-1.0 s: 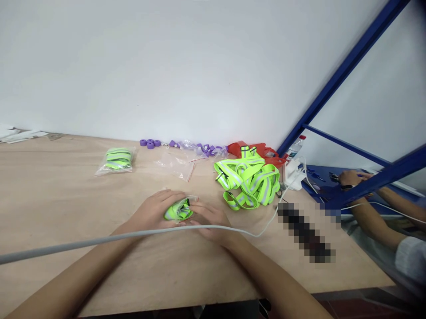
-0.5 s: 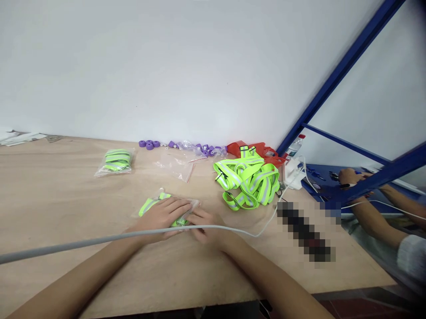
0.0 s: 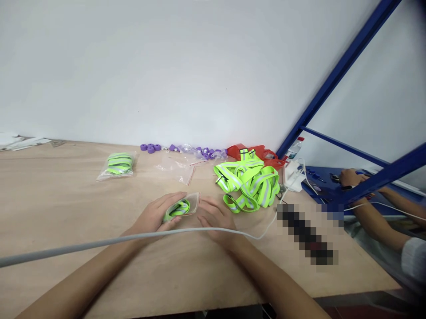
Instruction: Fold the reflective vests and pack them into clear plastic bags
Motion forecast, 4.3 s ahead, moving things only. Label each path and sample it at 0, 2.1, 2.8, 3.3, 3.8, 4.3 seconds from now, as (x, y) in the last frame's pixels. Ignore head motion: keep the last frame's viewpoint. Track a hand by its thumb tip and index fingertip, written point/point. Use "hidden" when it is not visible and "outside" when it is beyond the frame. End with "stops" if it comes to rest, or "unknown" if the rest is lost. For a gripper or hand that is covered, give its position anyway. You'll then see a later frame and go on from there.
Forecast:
clear zip bag with folded neon vest: (178, 208) (187, 246) (193, 249) (191, 254) (192, 259) (196, 259)
left hand: (178, 215)/(186, 196) (188, 208)/(192, 217) (190, 211)/(195, 217) (191, 212)/(194, 219) unknown
right hand: (201, 215)/(197, 204) (199, 207)/(189, 210) (195, 207)/(195, 212) (192, 214)/(189, 218) (192, 212)/(193, 221) (193, 215)/(197, 218)

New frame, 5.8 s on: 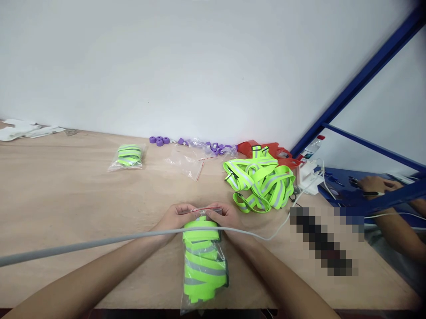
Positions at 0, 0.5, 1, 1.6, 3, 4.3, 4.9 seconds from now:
clear zip bag with folded neon vest: (204, 260) (203, 261) (199, 264) (163, 191) (161, 202) stops
left hand: (203, 212)/(199, 216) (202, 211)/(201, 217) (203, 217)/(200, 222) (157, 167)/(155, 173) (164, 222)/(168, 201) (159, 229)/(160, 231) (158, 235)/(163, 232)
right hand: (204, 211)/(203, 213) (204, 210)/(200, 215) (203, 221)/(205, 221) (215, 199)/(208, 205) (188, 233)/(179, 233) (171, 232)/(170, 235) (172, 234)/(164, 228)

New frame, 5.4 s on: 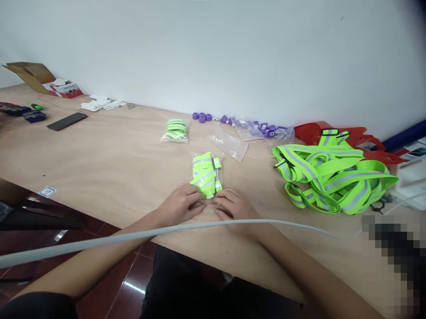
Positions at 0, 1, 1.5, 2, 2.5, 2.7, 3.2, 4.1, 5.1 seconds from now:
clear zip bag with folded neon vest: (206, 175) (208, 176) (210, 173) (209, 169) (208, 151) (209, 149) (208, 135) stops
empty clear zip bag: (230, 144) (230, 144) (230, 144) (230, 144) (230, 144) (239, 140) (230, 154) (254, 168) (242, 166)
left hand: (206, 203)/(205, 204) (204, 200)/(207, 200) (202, 197)/(217, 191) (200, 189)/(212, 184) (201, 167)/(211, 162) (201, 165)/(211, 160) (214, 149)/(215, 141) (232, 185)/(237, 188) (230, 187)/(235, 190)
right hand: (216, 207)/(209, 204) (218, 209)/(207, 203) (216, 211)/(209, 204) (233, 190)/(227, 187) (240, 167)/(239, 158) (237, 162)/(235, 152) (234, 172)/(225, 168) (304, 170)/(294, 167) (309, 156)/(308, 156)

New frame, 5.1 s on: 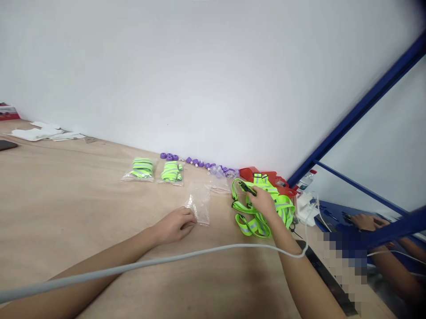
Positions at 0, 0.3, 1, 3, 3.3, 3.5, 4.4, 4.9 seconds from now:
empty clear zip bag: (198, 205) (197, 206) (210, 206) stops
neon reflective strap vest: (248, 208) (259, 190) (286, 184) (165, 209) (176, 225) (184, 251) (185, 241) (185, 241)
neon reflective strap vest: (281, 206) (281, 206) (281, 206) (281, 206) (281, 206) (281, 206) (275, 215) (271, 213)
right hand: (248, 192)/(247, 192) (265, 180)/(265, 178) (320, 169)/(322, 158) (299, 215)/(287, 213) (306, 235)/(295, 238) (282, 227)/(281, 237) (272, 215)/(266, 202) (261, 206)/(262, 200)

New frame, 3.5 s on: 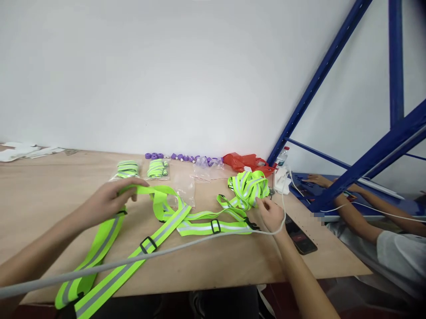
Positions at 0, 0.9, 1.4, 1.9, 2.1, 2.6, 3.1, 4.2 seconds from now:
neon reflective strap vest: (249, 189) (246, 188) (244, 187) (242, 185) (240, 184) (241, 186) (239, 175) (246, 184)
left hand: (139, 185)/(146, 184) (166, 254)/(179, 230) (168, 253)/(181, 233) stops
right hand: (255, 196)/(256, 206) (252, 191)/(247, 181) (243, 185)/(243, 180) (244, 187)/(245, 181) (247, 183)/(246, 180) (245, 188)/(246, 182) (256, 173)/(253, 167) (255, 174)/(258, 174)

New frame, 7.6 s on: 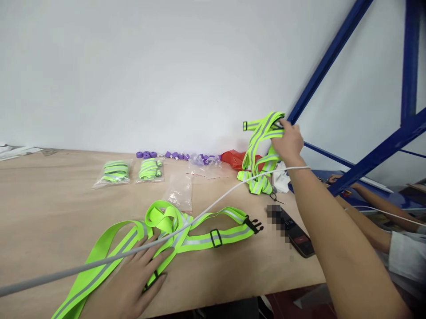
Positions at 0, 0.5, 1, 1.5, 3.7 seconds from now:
neon reflective strap vest: (262, 152) (262, 166) (251, 187) (255, 184) (255, 184)
left hand: (161, 274)/(176, 247) (161, 274)/(176, 248) (159, 268)/(172, 243) (126, 285)/(140, 254) (75, 217)/(76, 232)
right hand: (272, 136)/(279, 121) (272, 142)/(278, 126) (245, 170)/(240, 160) (243, 224)/(238, 210) (286, 224)/(283, 221)

